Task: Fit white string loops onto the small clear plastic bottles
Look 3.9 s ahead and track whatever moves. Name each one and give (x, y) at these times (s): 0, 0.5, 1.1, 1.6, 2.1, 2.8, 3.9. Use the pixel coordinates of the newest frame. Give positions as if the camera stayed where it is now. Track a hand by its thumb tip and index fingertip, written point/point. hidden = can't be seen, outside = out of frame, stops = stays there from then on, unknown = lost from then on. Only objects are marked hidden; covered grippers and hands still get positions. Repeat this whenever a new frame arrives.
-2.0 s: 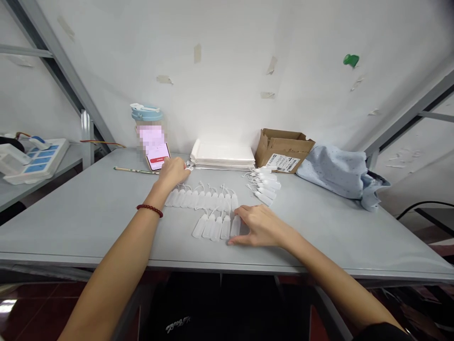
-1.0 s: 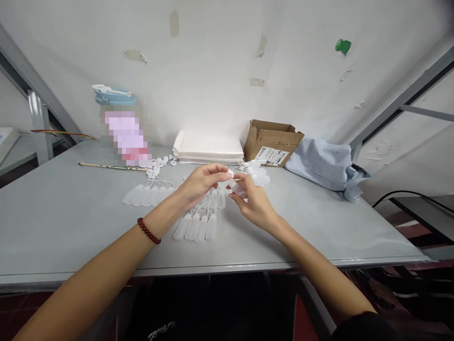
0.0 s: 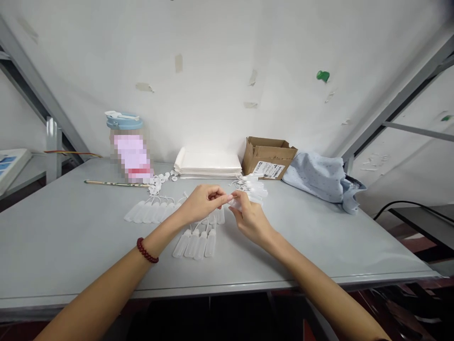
left hand: (233, 197)/(226, 205) (232, 202)/(236, 199) (232, 198)/(230, 198) (231, 199)/(225, 209) (232, 199)/(227, 210) (234, 198)/(225, 212) (229, 197)/(221, 209)

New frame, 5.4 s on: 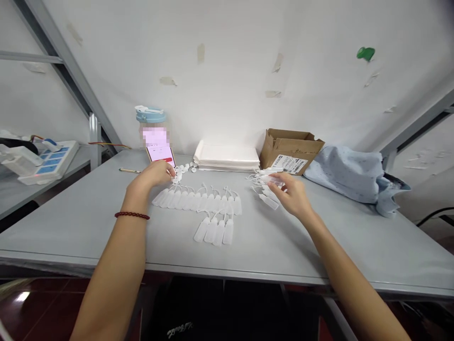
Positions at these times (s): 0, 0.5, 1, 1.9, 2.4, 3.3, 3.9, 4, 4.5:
small clear plastic bottle: (228, 232) (228, 232) (228, 232) (228, 232) (228, 233) (245, 203) stops
left hand: (169, 181)/(173, 179) (176, 181)/(177, 179) (180, 182)/(177, 179) (181, 180)/(178, 178) (182, 179)/(180, 177) (238, 192)/(234, 191) (240, 196)/(237, 196) (239, 198)/(236, 199) (242, 202)/(238, 202)
right hand: (269, 183)/(267, 179) (273, 190)/(270, 187) (273, 195)/(272, 191) (252, 202)/(251, 203) (220, 261)/(231, 225) (241, 213)/(242, 189) (245, 205)/(238, 192) stops

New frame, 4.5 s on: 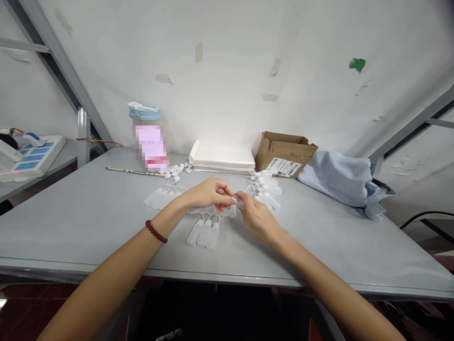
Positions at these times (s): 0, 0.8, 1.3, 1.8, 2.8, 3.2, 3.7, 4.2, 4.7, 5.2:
small clear plastic bottle: (239, 203) (245, 199) (241, 198) (241, 201) (241, 196) (242, 195) (243, 202) (252, 204) (249, 200) (286, 166)
small white cap: (234, 199) (240, 195) (239, 195) (240, 198) (238, 193) (240, 192) (243, 195) (247, 199) (244, 196) hidden
left hand: (237, 203)/(233, 203) (243, 197)/(239, 196) (243, 199)/(238, 198) (243, 200)/(238, 206) (242, 185)/(240, 190) (241, 186)/(237, 192) (245, 201)/(240, 208) (249, 200)/(248, 205) (244, 194)/(244, 200) (201, 151)/(202, 149)
right hand: (242, 208)/(232, 196) (242, 203)/(239, 193) (244, 204)/(237, 191) (245, 206)/(235, 197) (240, 202)/(238, 193) (241, 200)/(240, 192) (243, 200)/(243, 202) (251, 187)/(253, 214) (249, 192)/(247, 208) (291, 167)/(292, 164)

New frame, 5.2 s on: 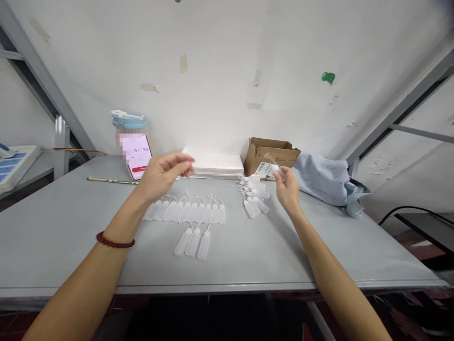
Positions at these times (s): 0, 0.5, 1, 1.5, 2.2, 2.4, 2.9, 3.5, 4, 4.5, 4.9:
small clear plastic bottle: (274, 170) (265, 183) hidden hidden hidden hidden hidden hidden hidden hidden hidden
small clear plastic bottle: (204, 246) (204, 246) (204, 246) (204, 245) (228, 209) (236, 201) (233, 197) (234, 198) (232, 198) (229, 202) (229, 201)
small white cap: hidden hidden hidden hidden (181, 175) (206, 180) (225, 191) (223, 190) (225, 191) (224, 198) (223, 198)
left hand: (187, 159)/(189, 157) (173, 176)/(179, 173) (177, 180)/(181, 179) (175, 177)/(179, 177) (185, 177)/(184, 179) (209, 181)/(208, 181) (227, 193)/(229, 192) (227, 192)/(227, 194) (226, 190)/(226, 195) (225, 199)/(222, 206) (225, 199)/(225, 203)
right hand: (277, 171)/(278, 168) (262, 179)/(258, 176) (211, 233)/(214, 223) (194, 274)/(208, 235) (222, 224)/(229, 198) (228, 211)/(237, 189) (229, 204)/(231, 187) (230, 203)/(228, 190) (230, 203)/(227, 191) (229, 205)/(224, 198) (230, 204)/(226, 196)

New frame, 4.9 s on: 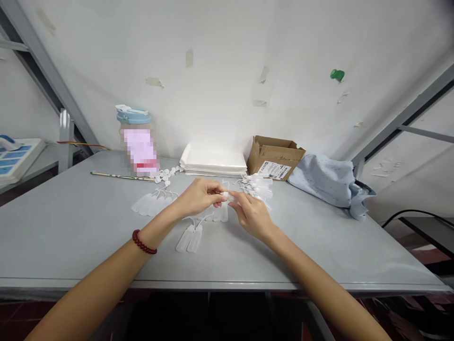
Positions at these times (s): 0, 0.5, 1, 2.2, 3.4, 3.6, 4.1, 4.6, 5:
small clear plastic bottle: (232, 199) (234, 196) (238, 196) (241, 196) (238, 196) (239, 197) (235, 195) (241, 195) (244, 190)
small white cap: (226, 195) (229, 192) (232, 191) (232, 193) (232, 194) (233, 195) (228, 193) (234, 192) (237, 187)
left hand: (229, 197)/(228, 200) (231, 193)/(228, 194) (233, 191)/(227, 189) (232, 193)/(234, 194) (233, 194)/(230, 201) (233, 196)/(230, 203) (231, 184)/(228, 195) (233, 191)/(229, 200) (230, 192)/(229, 187)
right hand: (233, 201)/(229, 193) (235, 199)/(230, 193) (236, 198)/(232, 190) (237, 194)/(232, 197) (241, 199)/(234, 193) (241, 200)/(235, 192) (241, 200)/(231, 195) (242, 198)/(236, 190) (243, 190)/(239, 189)

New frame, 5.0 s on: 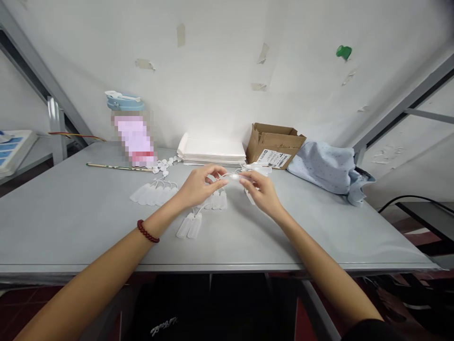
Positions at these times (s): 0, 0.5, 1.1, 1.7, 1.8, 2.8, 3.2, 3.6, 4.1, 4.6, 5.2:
small clear plastic bottle: (242, 179) (264, 169) (263, 163) hidden hidden hidden hidden hidden hidden hidden hidden
small clear plastic bottle: (194, 226) (194, 226) (194, 226) (194, 226) (194, 226) (196, 226) (202, 223) (229, 189) (233, 186) (233, 186) (228, 186)
left hand: (228, 180)/(227, 176) (186, 157)/(188, 155) (167, 154)/(173, 152) (167, 175)/(164, 175) (169, 172)/(167, 173) (182, 159)/(181, 160) (188, 159)/(187, 163) (222, 178)/(223, 183) (221, 173)/(223, 177) (225, 181)/(228, 185) (225, 177)/(226, 178)
right hand: (241, 178)/(237, 178) (263, 166)/(262, 164) (267, 162)/(260, 159) (239, 177)/(236, 172) (228, 187)/(225, 182) (183, 248)/(200, 220) (192, 237)/(205, 209) (217, 196)/(231, 179) (225, 189)/(229, 177) (223, 190)/(230, 177) (227, 186)/(222, 182)

